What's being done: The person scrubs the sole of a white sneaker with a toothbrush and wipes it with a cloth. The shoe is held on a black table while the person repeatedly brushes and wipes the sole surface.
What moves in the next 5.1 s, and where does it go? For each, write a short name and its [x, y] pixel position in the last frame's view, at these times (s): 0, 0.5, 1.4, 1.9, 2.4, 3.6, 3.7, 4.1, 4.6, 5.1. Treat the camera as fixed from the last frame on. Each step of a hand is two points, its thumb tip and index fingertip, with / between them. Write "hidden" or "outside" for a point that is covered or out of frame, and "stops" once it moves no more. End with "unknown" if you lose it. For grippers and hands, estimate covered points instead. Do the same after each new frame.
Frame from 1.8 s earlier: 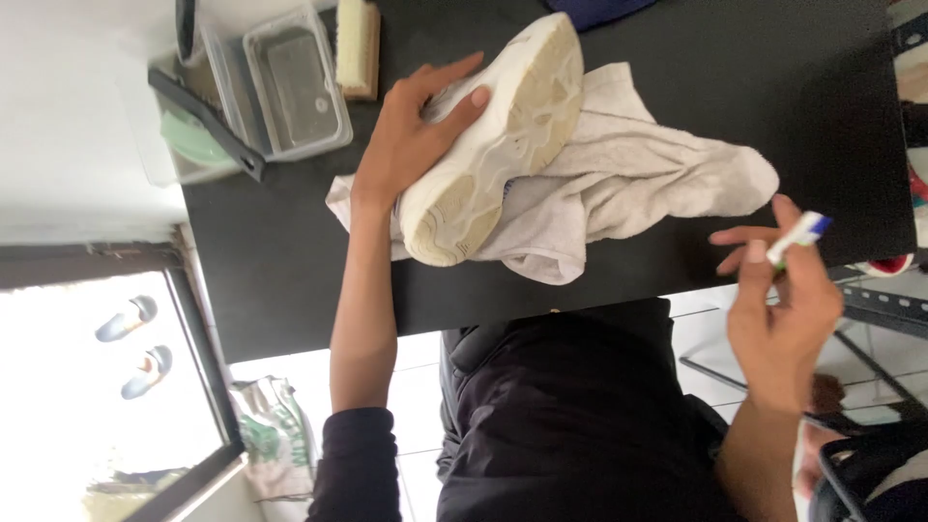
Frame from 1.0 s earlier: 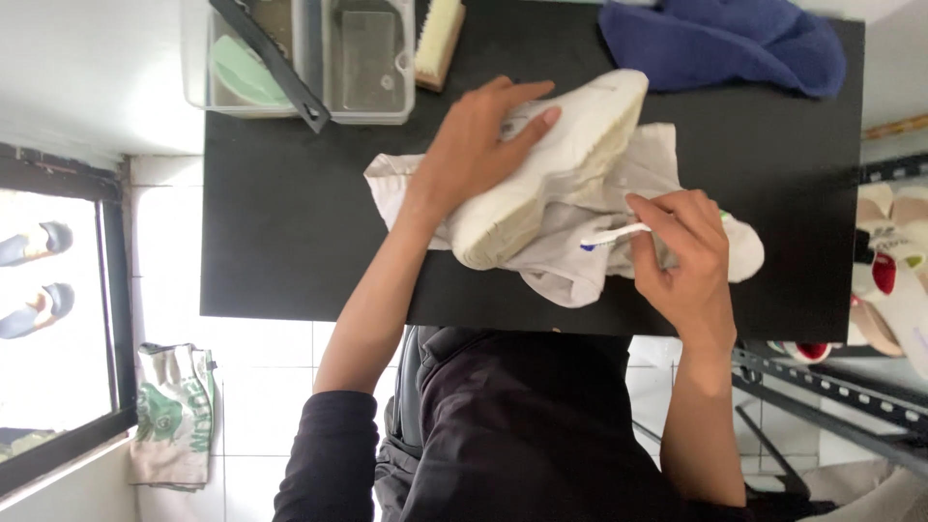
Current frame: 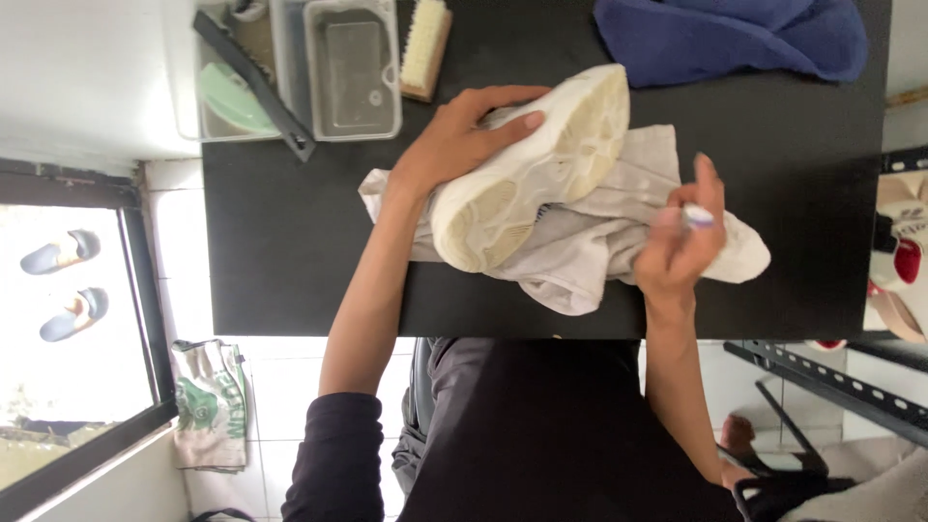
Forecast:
white sneaker: [532, 167] [528, 168] [521, 178] [523, 178] [520, 178] [548, 192] [544, 195] [549, 202] [546, 191] [562, 179]
green and white toothbrush: [696, 219] [643, 144] [631, 174] [620, 185] [625, 178] [519, 54] [447, 71] [419, 70] [552, 60] [666, 214]
left hand: [550, 117]/[551, 87] [534, 121]/[542, 93] [533, 169]/[534, 107] [540, 168]/[535, 105] [538, 165]/[533, 105] [547, 147]/[540, 134] [544, 149]/[525, 144] [540, 146]/[527, 129] [559, 148]/[560, 119] [573, 137]/[575, 106]
right hand: [668, 216]/[701, 153] [604, 164]/[625, 149] [580, 182]/[627, 194] [573, 188]/[618, 205] [566, 179]/[622, 204] [510, 62]/[496, 46] [412, 75]/[410, 69] [388, 76]/[404, 94] [522, 65]/[514, 58] [623, 198]/[623, 190]

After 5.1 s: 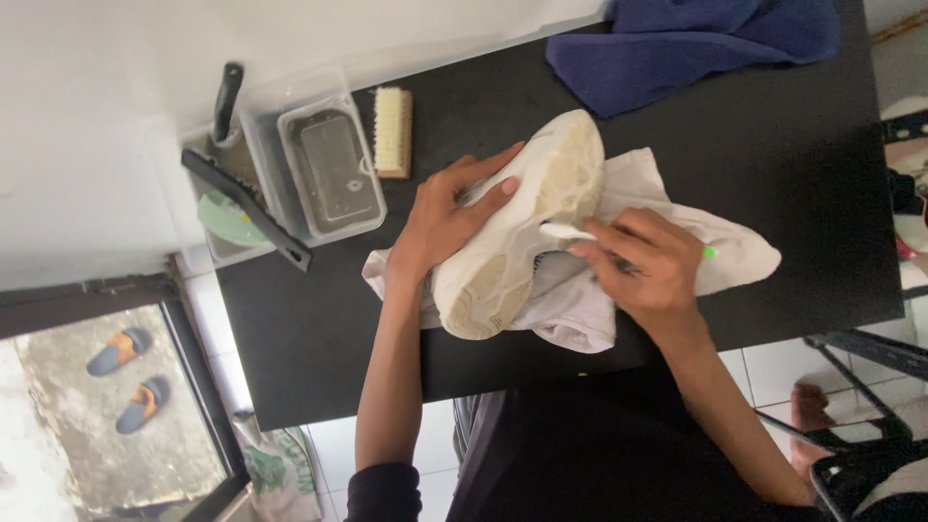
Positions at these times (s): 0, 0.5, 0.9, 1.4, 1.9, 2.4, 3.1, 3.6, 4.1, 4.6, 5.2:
green and white toothbrush: [626, 241] [630, 220] [637, 219] [639, 222] [616, 227] [624, 212] [629, 157] [638, 159] [623, 166] stops
left hand: [517, 188]/[516, 153] [528, 225]/[513, 156] [531, 228]/[513, 154] [531, 225]/[514, 152] [530, 220]/[513, 149] [528, 220]/[513, 153] [534, 218]/[521, 144] [537, 217]/[525, 142] [532, 215]/[522, 144] [529, 214]/[523, 147] [529, 201]/[525, 138]
right hand: [581, 232]/[579, 226] [566, 218]/[606, 241] [566, 219]/[606, 244] [566, 222]/[616, 243] [548, 232]/[598, 246] [559, 225]/[598, 235] [546, 209]/[589, 196] [546, 227]/[588, 215] [544, 230]/[585, 211] [556, 230]/[584, 203] [540, 229]/[587, 206]

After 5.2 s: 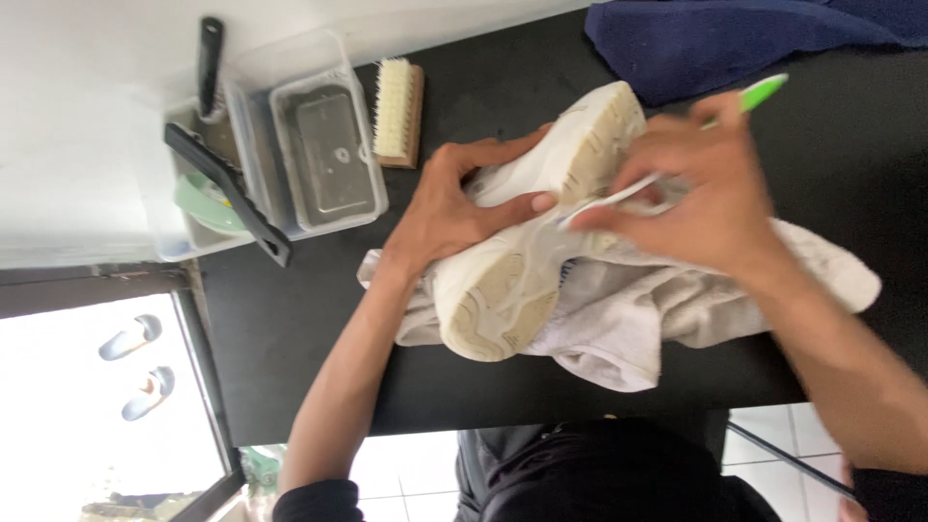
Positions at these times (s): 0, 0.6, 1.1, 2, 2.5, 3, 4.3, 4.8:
green and white toothbrush: [670, 164] [671, 167] [686, 153] [678, 164] [697, 156] [677, 171] [692, 152] [693, 152]
right hand: [565, 232]/[621, 209] [578, 228]/[621, 203] [584, 232]/[628, 206] [595, 237]/[644, 208] [577, 247]/[633, 222] [566, 242]/[613, 220] [574, 228]/[628, 199] [570, 235]/[627, 206]

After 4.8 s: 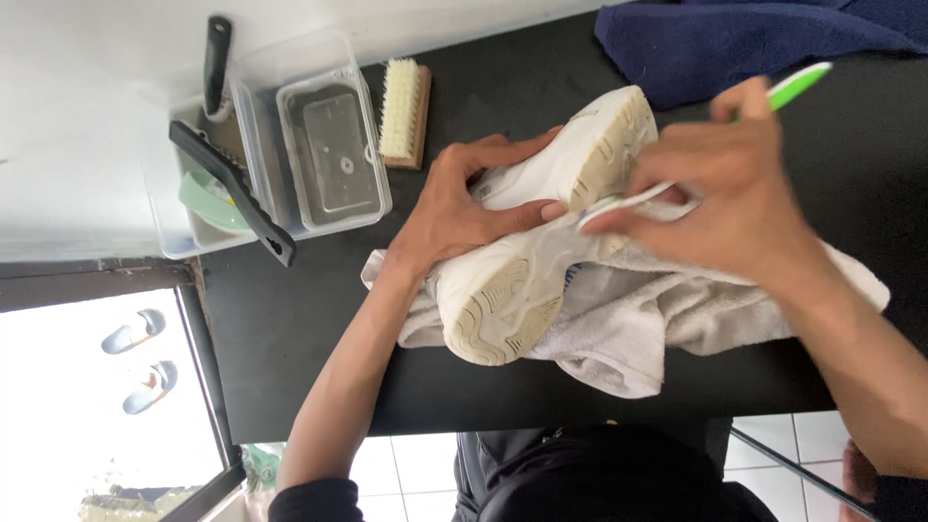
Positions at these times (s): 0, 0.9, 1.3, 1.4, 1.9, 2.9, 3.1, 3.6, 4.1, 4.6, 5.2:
white sneaker: [545, 232] [542, 242] [548, 235] [547, 231] [551, 230] [547, 226] [553, 227] [544, 215] [536, 211] [533, 210] [541, 208]
green and white toothbrush: [702, 161] [671, 185] [685, 177] [709, 159] [707, 174] [822, 169] [781, 200] [759, 201] [678, 239] [832, 246] [696, 291]
off-white cloth: [641, 299] [641, 299] [641, 299] [641, 299] [641, 299] [641, 299] [641, 299] [638, 250] [617, 281] [650, 266] [608, 284]
left hand: [562, 211]/[561, 132] [558, 217]/[556, 136] [561, 218]/[561, 139] [559, 214]/[559, 136] [561, 214]/[563, 133] [553, 201]/[550, 127] [552, 193]/[555, 125] [570, 177]/[566, 114] [554, 168]/[554, 110] [537, 160]/[544, 107] [542, 162]/[547, 108]
right hand: [575, 242]/[633, 214] [582, 245]/[638, 211] [586, 252]/[633, 219] [588, 240]/[638, 214] [572, 252]/[640, 224] [677, 250]/[726, 169] [689, 219]/[719, 167] [687, 180]/[685, 185] [644, 249]/[639, 227] [733, 240]/[724, 199] [693, 274]/[633, 255]

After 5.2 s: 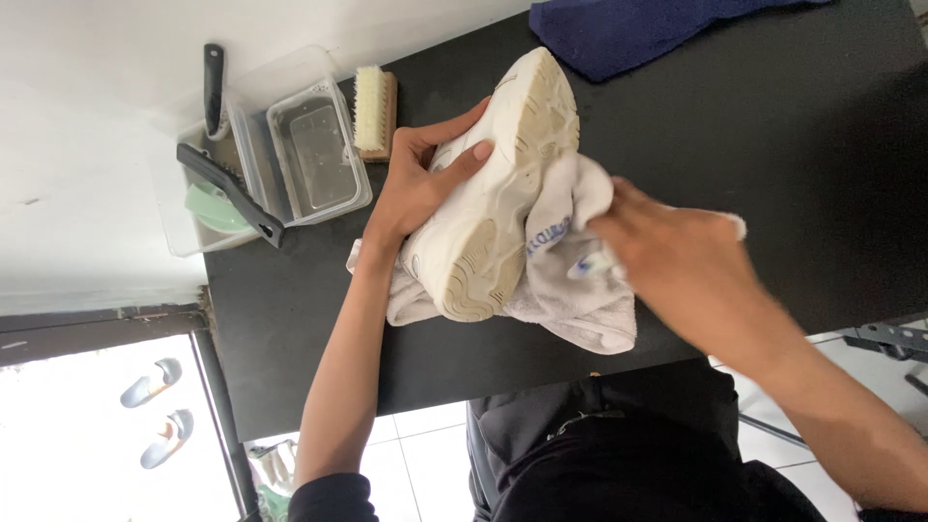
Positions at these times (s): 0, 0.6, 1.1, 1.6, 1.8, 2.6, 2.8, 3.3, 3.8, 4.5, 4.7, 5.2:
white sneaker: [496, 188] [483, 197] [471, 207] [467, 210] [466, 208] [468, 205] [470, 203] [468, 205] [471, 208] [470, 216] [466, 216] [472, 224]
green and white toothbrush: [645, 249] [693, 259] [648, 232] [532, 283] [539, 259] [559, 248] [569, 228] [552, 244] [559, 242] [545, 250] [550, 249] [550, 258]
off-white cloth: [573, 258] [560, 272] [568, 281] [501, 292] stops
left hand: [487, 146]/[490, 104] [475, 155]/[480, 113] [460, 165]/[468, 124] [457, 165]/[466, 129] [457, 164]/[466, 128] [462, 165]/[467, 128] [463, 164]/[466, 126] [462, 162]/[466, 124] [462, 163]/[469, 127] [468, 159]/[468, 116] [470, 165]/[471, 121] [472, 162]/[480, 125]
right hand: [642, 235]/[585, 225] [671, 254]/[591, 224] [617, 269]/[606, 202] [505, 301]/[491, 283] [505, 304]/[499, 265] [488, 307]/[552, 276] [497, 297]/[561, 270] [485, 300]/[555, 273] [490, 305]/[555, 274] [486, 304]/[550, 276] [496, 304]/[557, 278] [492, 311]/[555, 278]

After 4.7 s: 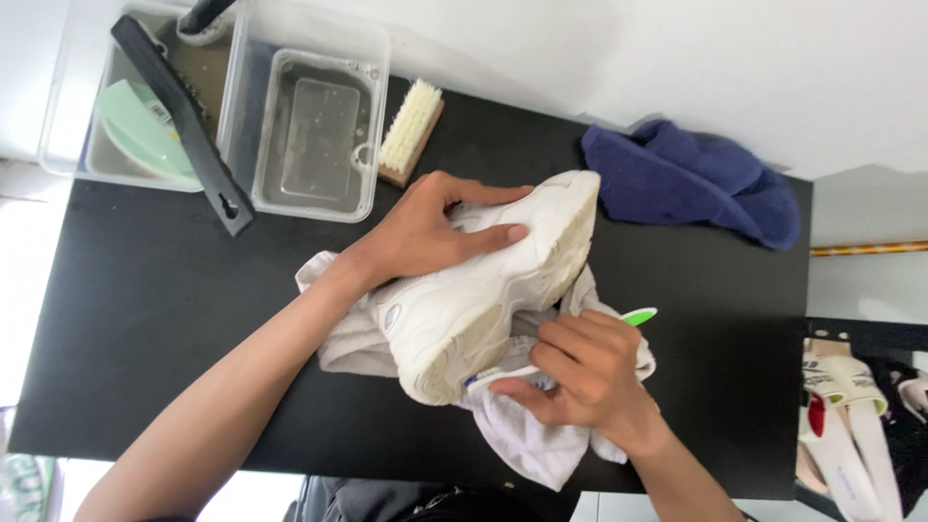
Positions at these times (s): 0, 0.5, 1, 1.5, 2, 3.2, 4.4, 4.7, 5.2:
white sneaker: [490, 283] [491, 292] [497, 289] [503, 288] stops
green and white toothbrush: [560, 352] [564, 365] [596, 339] [567, 376] [626, 333] [582, 362] [598, 337] [607, 346] [603, 363]
right hand: [488, 387]/[551, 380] [493, 399]/[552, 381] [519, 375]/[572, 359] [498, 410]/[545, 386] [535, 352]/[588, 349] [490, 395]/[554, 385] [479, 381]/[556, 413] [492, 367]/[577, 391] [492, 373]/[573, 400]

